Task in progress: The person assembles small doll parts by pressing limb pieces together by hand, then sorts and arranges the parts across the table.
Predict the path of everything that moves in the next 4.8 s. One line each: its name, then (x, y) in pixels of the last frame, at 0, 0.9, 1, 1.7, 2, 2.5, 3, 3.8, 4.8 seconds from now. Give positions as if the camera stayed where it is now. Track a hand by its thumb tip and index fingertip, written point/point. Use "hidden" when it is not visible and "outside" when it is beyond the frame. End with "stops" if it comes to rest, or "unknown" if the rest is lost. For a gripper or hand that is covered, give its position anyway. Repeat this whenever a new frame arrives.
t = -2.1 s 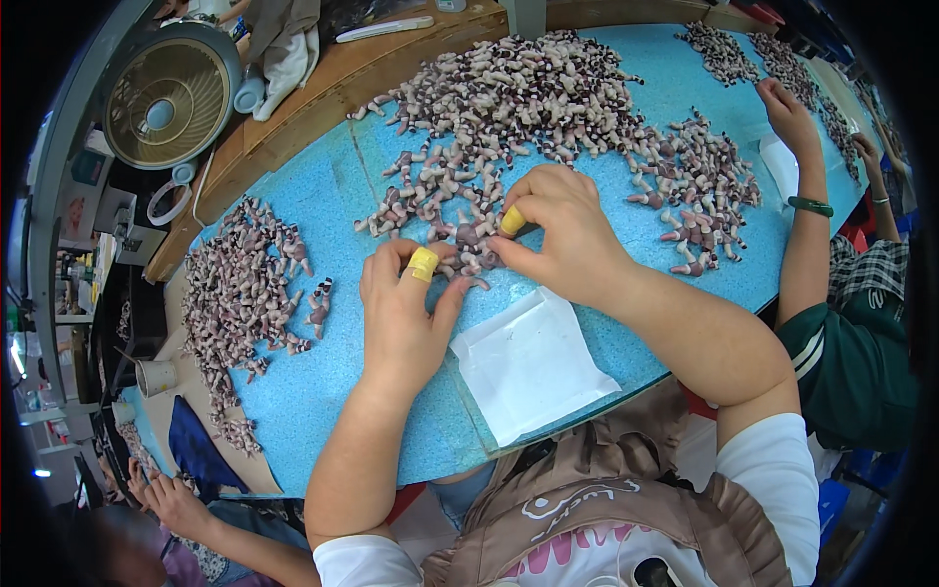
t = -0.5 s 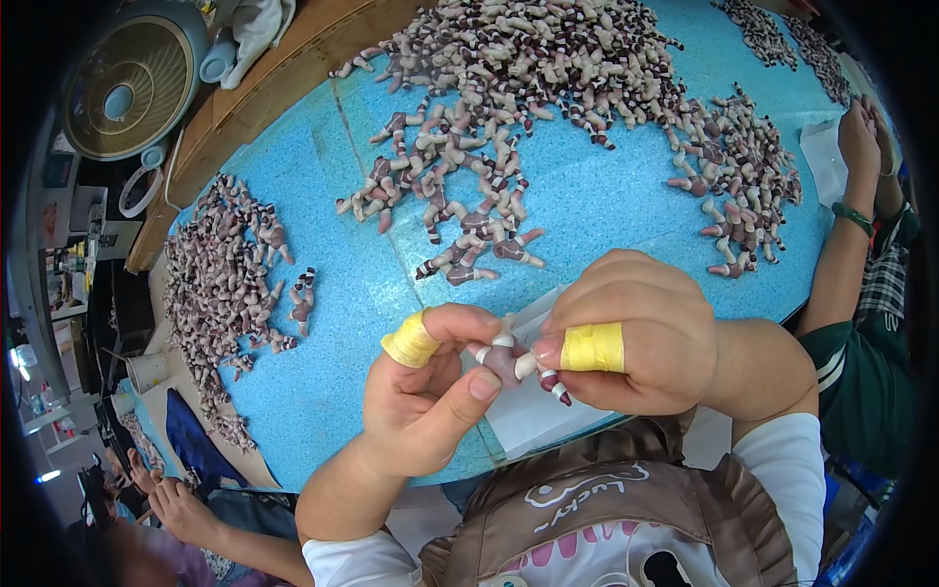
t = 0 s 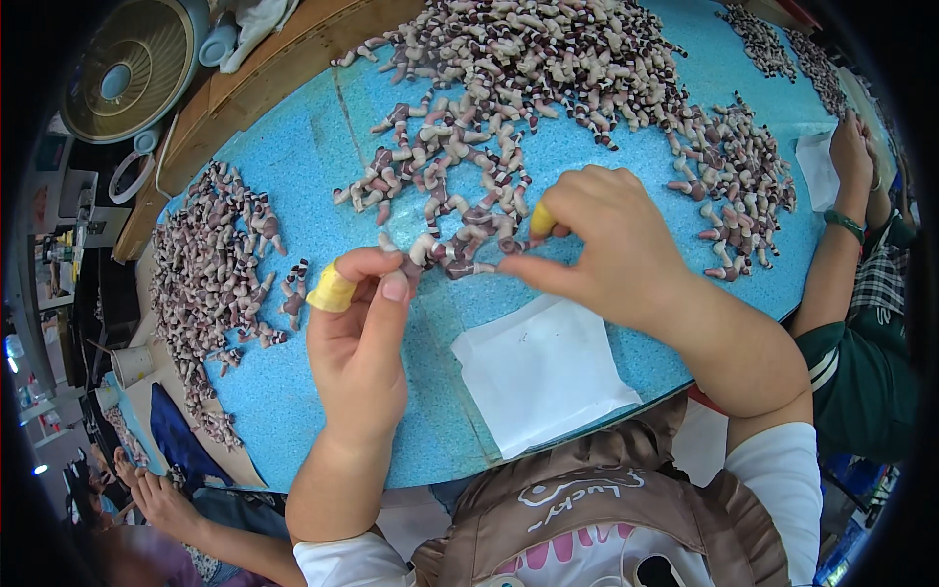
mauve doll body: (411, 264) (464, 287) (463, 289) (391, 247) (391, 261) (428, 265) (428, 257) (517, 343) (497, 356)
mauve doll body: (512, 247) (528, 342) (525, 345) hidden hidden hidden hidden hidden hidden
cream doll limb: hidden hidden hidden hidden hidden (577, 233) (555, 376) (552, 338) (523, 356)
left hand: (399, 284)/(390, 251) (481, 352)/(467, 306) (484, 352)/(473, 317) (390, 263)/(387, 230) (364, 260)/(386, 240) (430, 275)/(437, 242) (435, 271)/(434, 236) (510, 366)/(513, 337) (499, 373)/(502, 344)
right hand: (533, 256)/(550, 231) (558, 336)/(544, 342) (557, 348)/(545, 353) (603, 147)/(613, 136) (593, 161)/(612, 150) (604, 246)/(597, 224) (588, 381)/(581, 375) (577, 357)/(572, 336) (543, 372)/(540, 358)

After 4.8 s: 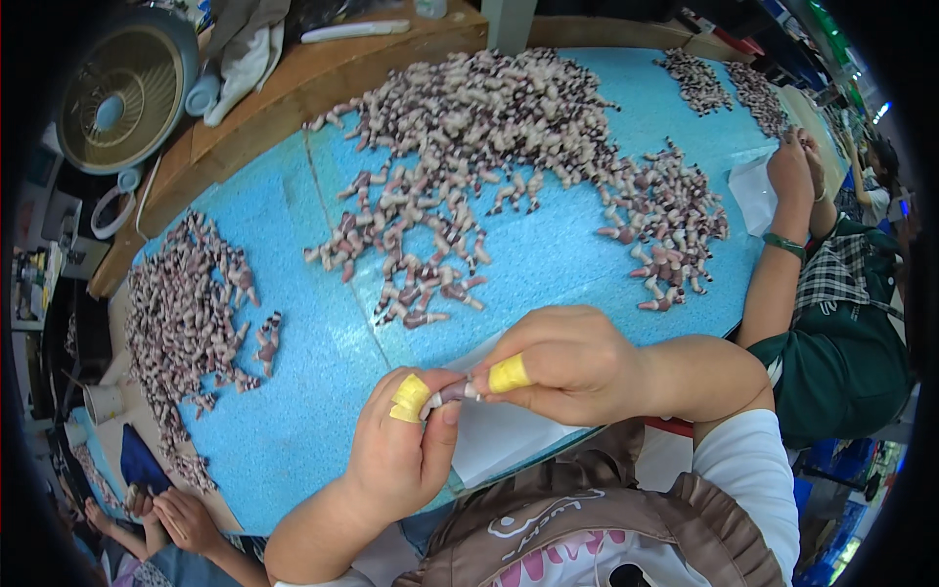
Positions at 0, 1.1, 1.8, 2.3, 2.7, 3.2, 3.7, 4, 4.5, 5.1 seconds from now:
mauve doll body: (417, 317) (395, 325) (363, 323) (369, 330) (400, 337) (457, 384) (457, 385) (465, 399) (371, 313) hidden
cream doll limb: hidden (570, 211) (492, 395) (496, 398) (507, 419) (486, 377) (480, 380) (487, 397) hidden hidden
mauve doll body: hidden hidden hidden hidden hidden (401, 290) (401, 290) (401, 290) (401, 290) (385, 323)
left hand: (456, 406)/(457, 380) (397, 345)/(392, 321) (386, 326)/(381, 311) (383, 330)/(385, 292) (406, 346)/(403, 313) (462, 401)/(463, 371) (460, 400)/(454, 368) (471, 420)/(463, 394) (356, 349)/(352, 331) (396, 335)/(376, 318)
right hand: (494, 402)/(490, 389) (551, 222)/(560, 207) (520, 404)/(509, 401) (527, 405)/(518, 403) (530, 424)/(517, 417) (511, 396)/(502, 377) (500, 392)/(492, 379) (503, 406)/(499, 386) (518, 280)/(501, 238) (539, 278)/(538, 248)

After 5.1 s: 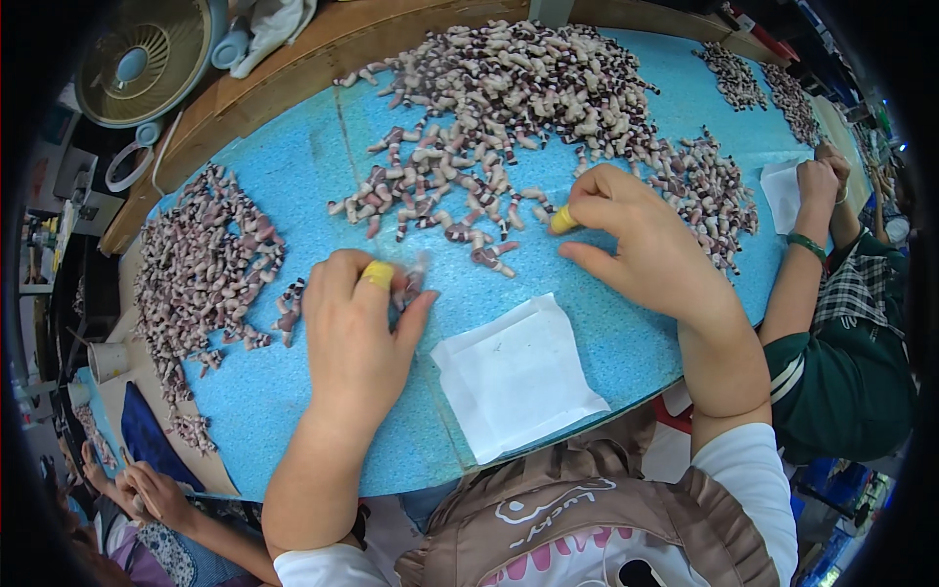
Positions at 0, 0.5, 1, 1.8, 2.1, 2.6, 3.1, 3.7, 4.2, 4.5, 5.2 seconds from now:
mauve doll body: (409, 283) (395, 281) (383, 279) (385, 269) (420, 286) (488, 354) (453, 363) (488, 369) hidden hidden hidden
cream doll limb: hidden (555, 222) (554, 280) (526, 379) (535, 395) (530, 347) (469, 361) (515, 370) hidden hidden hidden
mauve doll body: hidden hidden hidden hidden hidden hidden hidden hidden hidden (405, 228) (391, 255)
cream doll limb: hidden (538, 199) (538, 199) (538, 199) (538, 199) (538, 199) (538, 199) (538, 199) (538, 199) (558, 214) (520, 388)
left hand: (418, 299)/(399, 279) (384, 317)/(410, 285) (402, 285)/(391, 258) (394, 272)/(390, 252) (430, 297)/(430, 270) (491, 378)/(503, 346) (448, 371)/(450, 349) (496, 386)/(493, 360) (306, 262)/(270, 213) (400, 258)/(400, 213) (400, 269)/(379, 252)
right hand: (572, 251)/(574, 220) (581, 227)/(579, 206) (581, 289)/(559, 271) (558, 389)/(548, 380) (553, 401)/(547, 384) (548, 360)/(539, 332) (502, 367)/(491, 352) (529, 382)/(525, 369) (569, 208)/(575, 184) (564, 231)/(568, 219) (562, 383)/(556, 381)

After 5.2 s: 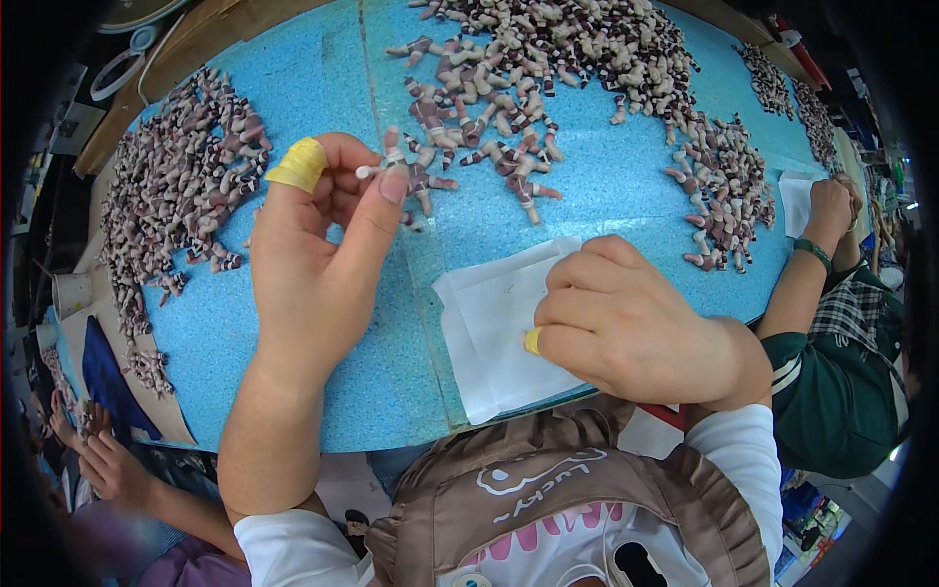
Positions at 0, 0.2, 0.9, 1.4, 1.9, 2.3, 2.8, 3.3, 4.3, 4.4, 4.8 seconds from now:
mauve doll body: (393, 167) (418, 191) (483, 259) (511, 299) (516, 311) (531, 315) hidden hidden hidden hidden hidden
cream doll limb: (525, 339) (532, 353) (572, 339) (557, 294) (563, 303) (572, 317) hidden hidden hidden hidden hidden
mauve doll body: (421, 182) (421, 182) (421, 182) (421, 182) (421, 182) (421, 182) (421, 182) (414, 204) (388, 190) (428, 220) (514, 301)
cream doll limb: (619, 109) (619, 109) (619, 109) (619, 109) (619, 109) (619, 109) (624, 117) (590, 146) (521, 357) (540, 355) (550, 301)
left hand: (401, 184)/(379, 163) (398, 204)/(383, 161) (477, 284)/(482, 233) (506, 329)/(513, 292) (511, 328)/(513, 290) (505, 332)/(525, 291) (275, 178)/(265, 129) (420, 223)/(407, 201) (399, 202)/(388, 185) (431, 235)/(424, 206) (509, 332)/(511, 294)
right hand: (562, 340)/(558, 337) (563, 356)/(555, 344) (584, 363)/(580, 338) (570, 318)/(578, 298) (562, 338)/(571, 315) (555, 339)/(572, 315) (643, 140)/(636, 114) (599, 158)/(609, 143) (568, 359)/(551, 354) (578, 363)/(568, 354) (578, 311)/(571, 294)

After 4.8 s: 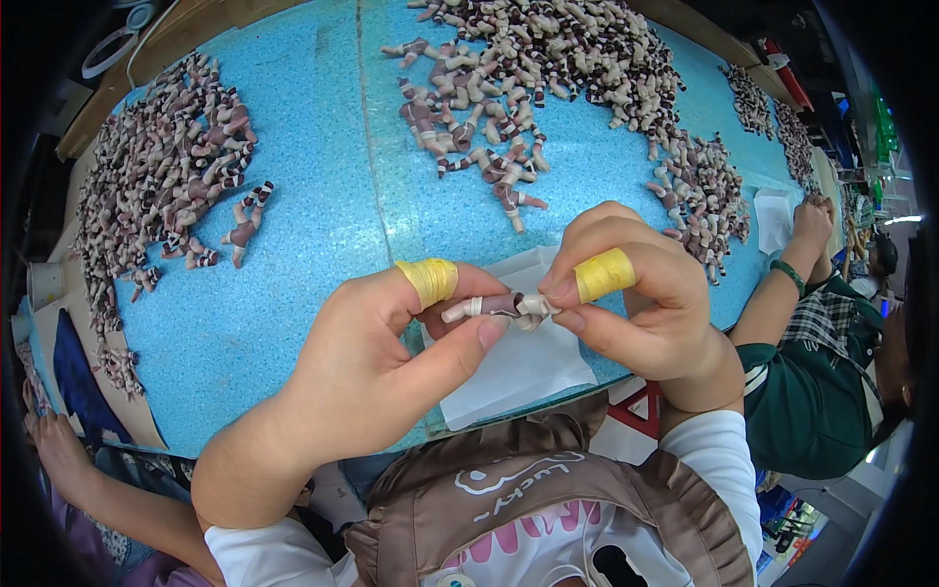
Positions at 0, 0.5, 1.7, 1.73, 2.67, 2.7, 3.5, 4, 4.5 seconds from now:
cream doll limb: (534, 305) (517, 318) hidden hidden hidden hidden hidden hidden hidden
mauve doll body: hidden hidden hidden hidden (388, 173) (384, 176) (400, 178) (393, 184) (501, 306)
cream doll limb: hidden hidden hidden hidden (569, 171) (567, 170) (520, 310) (519, 360) (543, 306)
left hand: (489, 336)/(490, 299) (480, 339)/(495, 305) (262, 162)/(248, 91) (303, 171)/(300, 98) (383, 197)/(364, 172) (380, 196)/(361, 175) (388, 198)/(391, 169) (400, 197)/(399, 174) (498, 331)/(502, 296)
right hand: (559, 316)/(554, 299) (535, 333)/(535, 323) (616, 136)/(624, 120) (610, 139)/(617, 122) (591, 178)/(591, 153) (592, 178)/(592, 151) (544, 322)/(539, 310) (547, 356)/(544, 343) (552, 323)/(544, 288)

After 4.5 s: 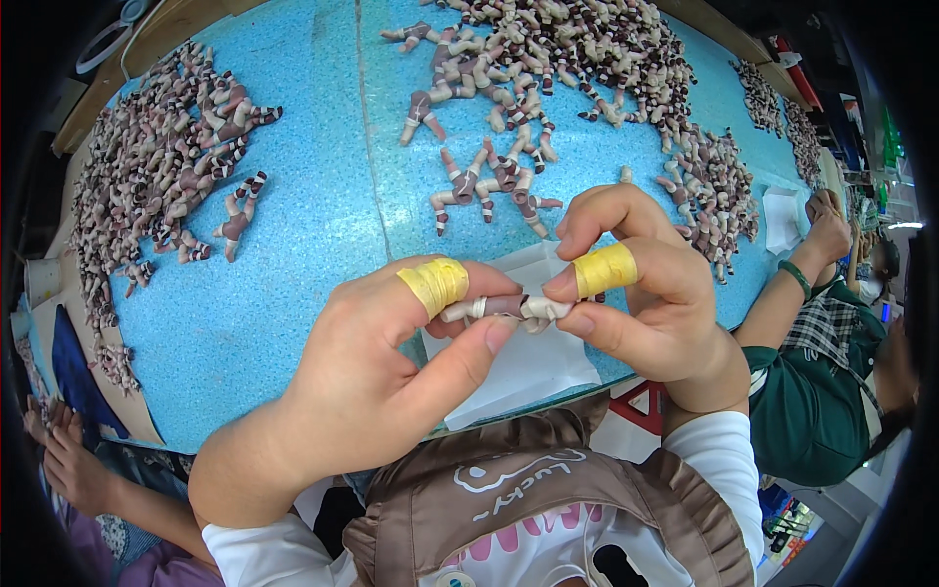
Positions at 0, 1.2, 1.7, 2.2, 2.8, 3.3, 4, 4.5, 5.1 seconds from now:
mauve doll body: (502, 307) (518, 321) (511, 317) hidden hidden hidden hidden hidden hidden
cream doll limb: (546, 308) (554, 328) (548, 323) hidden hidden hidden hidden hidden hidden
mauve doll body: (464, 186) (464, 186) (464, 186) (464, 186) (404, 212) (404, 198) (427, 200) (512, 308) (518, 301)
cream doll limb: (627, 176) (627, 176) (627, 176) (615, 178) (523, 332) (509, 329) (525, 367) (556, 305) (541, 305)
left hand: (497, 333)/(502, 295) (512, 351)/(523, 308) (527, 345)/(504, 298) (289, 154)/(267, 81) (382, 216)/(407, 172) (379, 210)/(391, 171) (412, 223)/(418, 189) (497, 342)/(504, 307) (492, 323)/(513, 294)
right hand: (555, 326)/(547, 290) (552, 346)/(558, 312) (554, 347)/(566, 303) (631, 191)/(644, 191) (566, 333)/(542, 329) (550, 345)/(531, 328) (551, 369)/(543, 351) (572, 327)/(562, 295) (548, 322)/(549, 293)

